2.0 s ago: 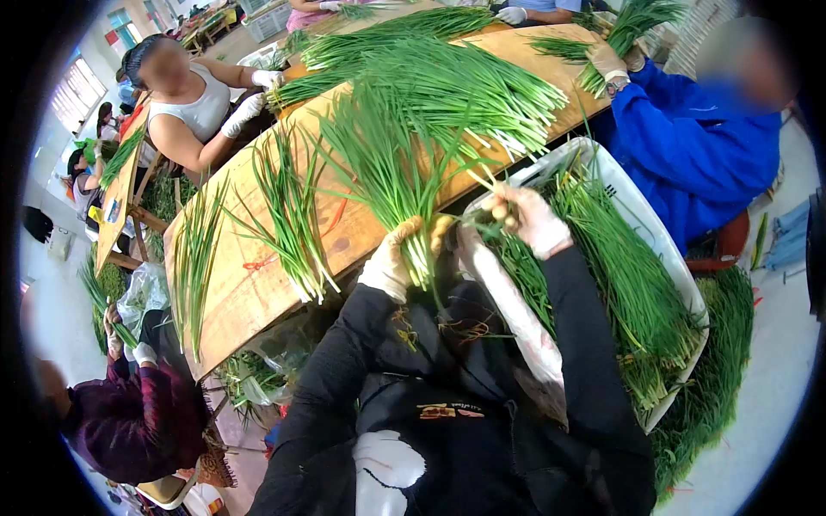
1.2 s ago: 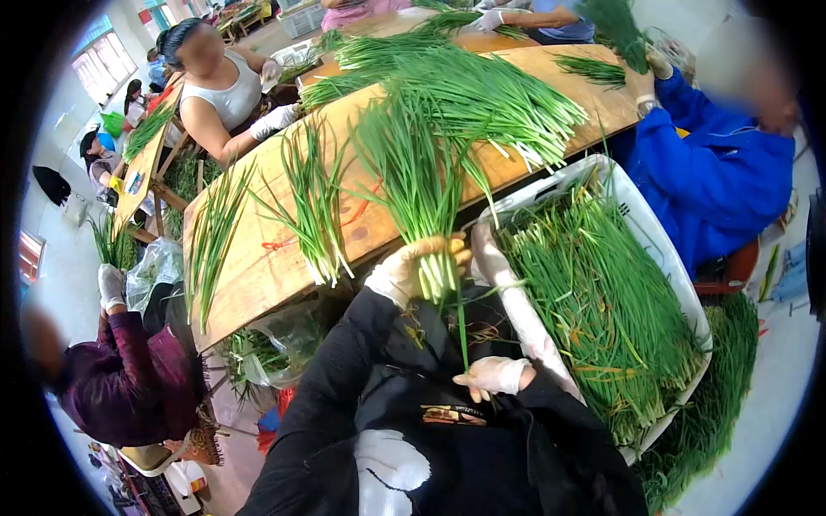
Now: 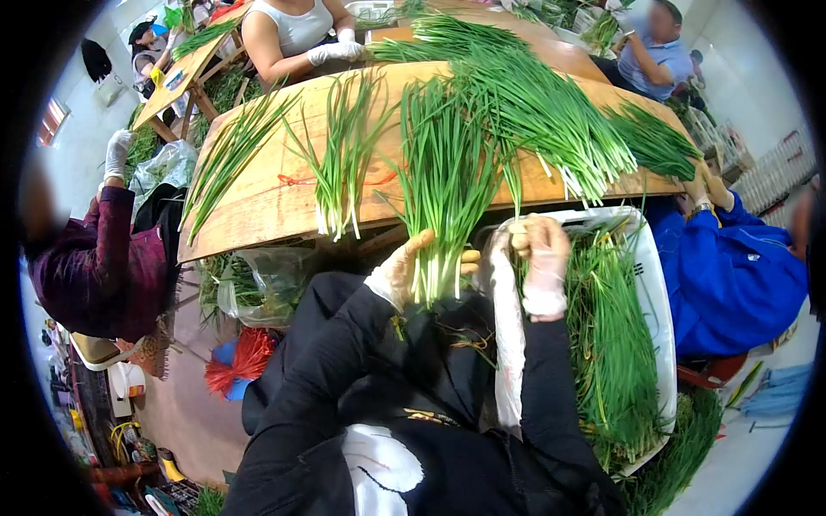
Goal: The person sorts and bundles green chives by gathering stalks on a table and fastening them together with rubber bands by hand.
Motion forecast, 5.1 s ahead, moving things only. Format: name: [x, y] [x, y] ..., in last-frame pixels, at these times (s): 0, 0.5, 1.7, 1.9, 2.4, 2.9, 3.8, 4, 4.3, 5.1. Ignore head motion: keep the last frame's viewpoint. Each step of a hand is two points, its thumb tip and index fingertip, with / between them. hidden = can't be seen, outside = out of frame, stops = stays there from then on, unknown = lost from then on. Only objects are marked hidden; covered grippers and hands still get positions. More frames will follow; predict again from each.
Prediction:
bunch of green chives: [443, 193] [450, 193] [447, 198] [448, 200] [439, 188] [447, 184] [441, 185] [432, 180] [432, 182] [447, 196]
single chive stalk: [512, 178] [513, 186] [501, 193] [502, 188] [502, 188] [504, 181] [478, 196] hidden hidden hidden
left hand: [430, 233]/[467, 242] [445, 238]/[471, 248] [461, 256]/[474, 261] [462, 258]/[471, 261] [454, 240]/[470, 245] [462, 258]/[464, 244] [456, 247]/[464, 244] [448, 237]/[457, 228] [451, 244]/[451, 234] [465, 228]/[483, 230]
right hand: [532, 218]/[525, 223] [441, 288]/[461, 282] [473, 268]/[488, 274] [473, 262]/[481, 235] [429, 426]/[426, 414] [494, 236]/[511, 234] [466, 272]/[470, 275] [459, 329]/[452, 328] [461, 310]/[464, 302] [483, 311]/[432, 309]

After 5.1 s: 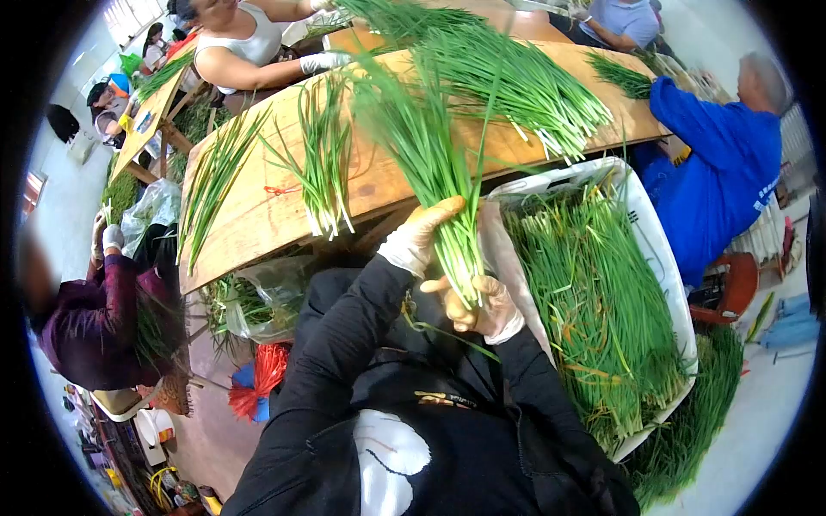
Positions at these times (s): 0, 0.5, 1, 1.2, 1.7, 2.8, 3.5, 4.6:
bunch of green chives: [430, 174] [415, 174] [426, 181] [427, 184] [410, 169] [419, 174] [410, 172] [464, 223]
left hand: [452, 201]/[471, 201] [451, 206]/[459, 198] [447, 215]/[466, 203] [451, 219]/[467, 207] [423, 188]/[443, 180] [440, 195]/[449, 194] [421, 204]/[442, 188] [469, 305]/[488, 293]
right hand: [486, 278]/[436, 286] [476, 260]/[483, 253] [468, 247]/[468, 254] [468, 249]/[472, 254] [588, 353]/[599, 357] [474, 233]/[475, 225] [477, 249]/[462, 257] [473, 179]/[441, 165]

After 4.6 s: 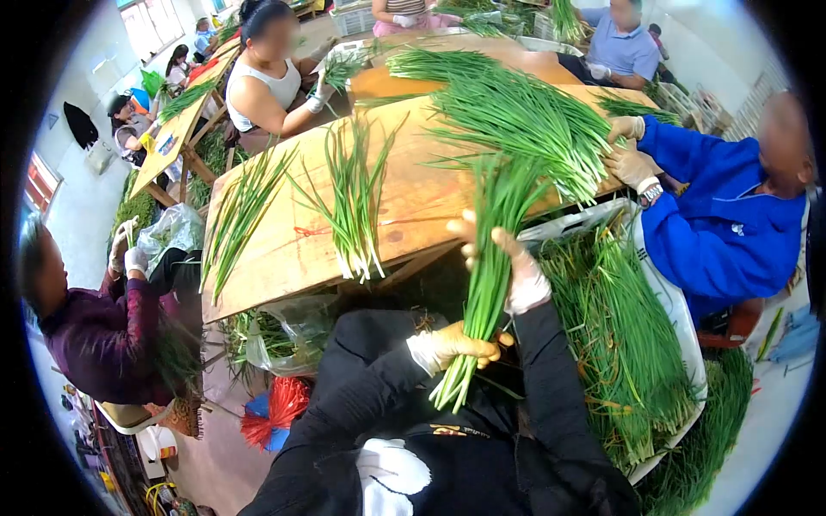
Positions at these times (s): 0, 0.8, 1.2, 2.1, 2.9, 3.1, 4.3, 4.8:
bunch of green chives: [490, 271] [365, 88] [333, 88] [475, 156] [463, 227] [460, 204] [322, 175] [344, 177]
left hand: [495, 346]/[510, 334] [420, 127]/[423, 118] [386, 113]/[391, 101] [469, 127]/[468, 137] [476, 320]/[474, 303] [466, 316]/[445, 287] [368, 247]/[350, 205] [380, 254]/[370, 204]
right hand: [501, 232]/[470, 218] [493, 128]/[493, 111] [449, 258]/[454, 208] [464, 255]/[459, 253] [500, 268]/[474, 255] [462, 194]/[448, 190] [315, 172]/[331, 175] [427, 196]/[437, 155]

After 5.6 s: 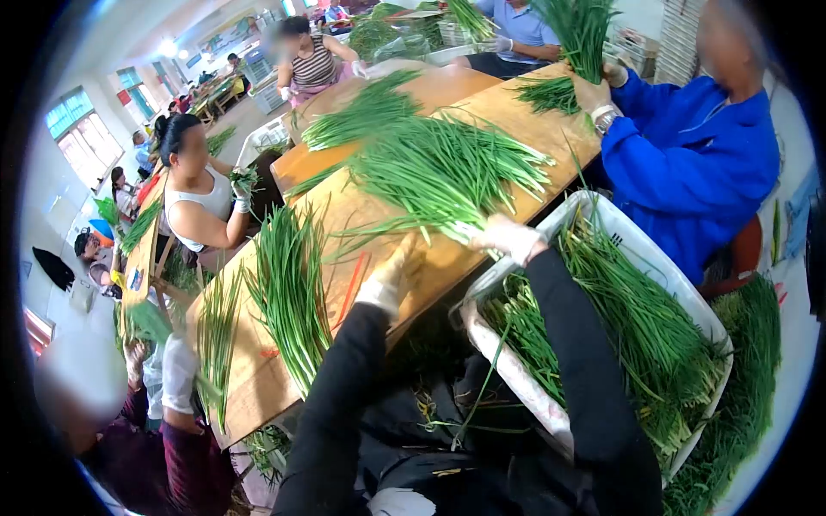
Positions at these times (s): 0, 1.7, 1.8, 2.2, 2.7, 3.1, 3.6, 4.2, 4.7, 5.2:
thick bunch of green chives: [426, 191] [386, 210] [397, 198] [455, 249] [390, 197] [366, 120] [337, 156] [285, 178] [309, 168] [402, 228]
left hand: [405, 245]/[414, 241] [386, 233]/[403, 232] [407, 258]/[421, 255] [488, 348]/[449, 309] [437, 266]/[419, 212] [404, 197]/[372, 112] [404, 213]/[391, 186] [349, 201]/[339, 178] [365, 208]/[356, 186] [396, 219]/[408, 213]
right hand: [471, 245]/[480, 238] [501, 192]/[506, 183] [501, 212]/[498, 197] [446, 320]/[446, 310] [414, 330]/[416, 270] [373, 240]/[385, 168] [371, 241]/[366, 196] [382, 278]/[395, 219] [386, 278]/[390, 236] [421, 320]/[407, 315]

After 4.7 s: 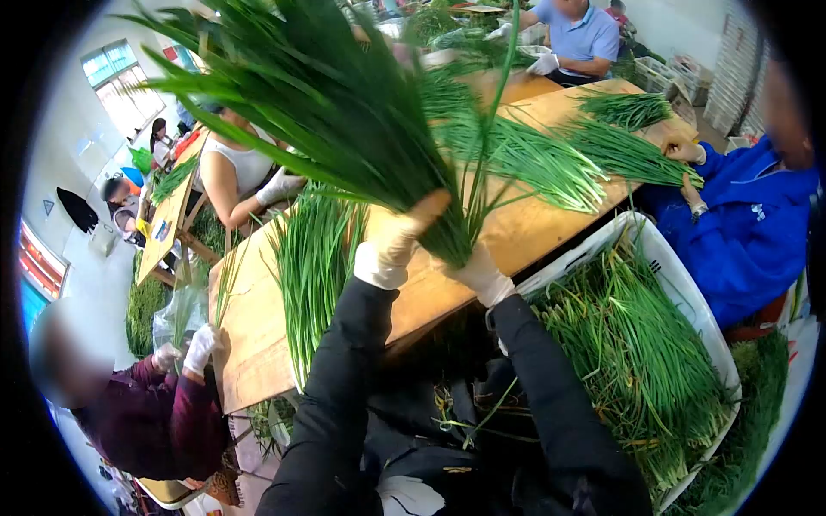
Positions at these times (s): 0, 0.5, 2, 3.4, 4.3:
thick bunch of green chives: [374, 142] [464, 216] [449, 285] [365, 269] [321, 282]
left hand: [436, 193]/[427, 169] [459, 210]/[470, 205] [448, 330]/[483, 321] [338, 382]/[251, 289] [334, 319]/[293, 283]
right hand: [433, 268]/[442, 225] [466, 316]/[451, 309] [487, 397]/[485, 401] [291, 259]/[286, 225] [322, 257]/[336, 230]

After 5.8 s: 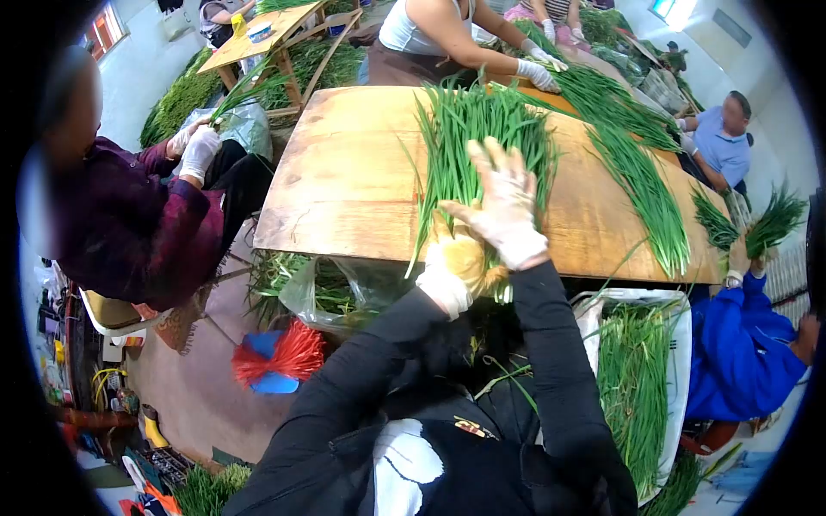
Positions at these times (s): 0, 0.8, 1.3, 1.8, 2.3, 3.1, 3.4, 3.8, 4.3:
thick bunch of green chives: [484, 168] [488, 187] stops
red tie string: hidden [558, 249] [564, 251] [586, 260] stops
left hand: [510, 272]/[478, 206] [427, 225]/[435, 213] [419, 213]/[422, 204] [489, 240]/[493, 190] [496, 258]/[506, 210] [530, 249]/[547, 227] [524, 249]/[541, 231] [525, 248]/[540, 230] [550, 253]/[563, 236]
right hand: [447, 208]/[483, 146] [442, 197]/[423, 189] [435, 223]/[440, 204] [525, 184]/[517, 172] [498, 196]/[528, 184] [520, 262]/[531, 275] [537, 275]/[530, 284] [534, 379]/[536, 377] [558, 321]/[561, 324]

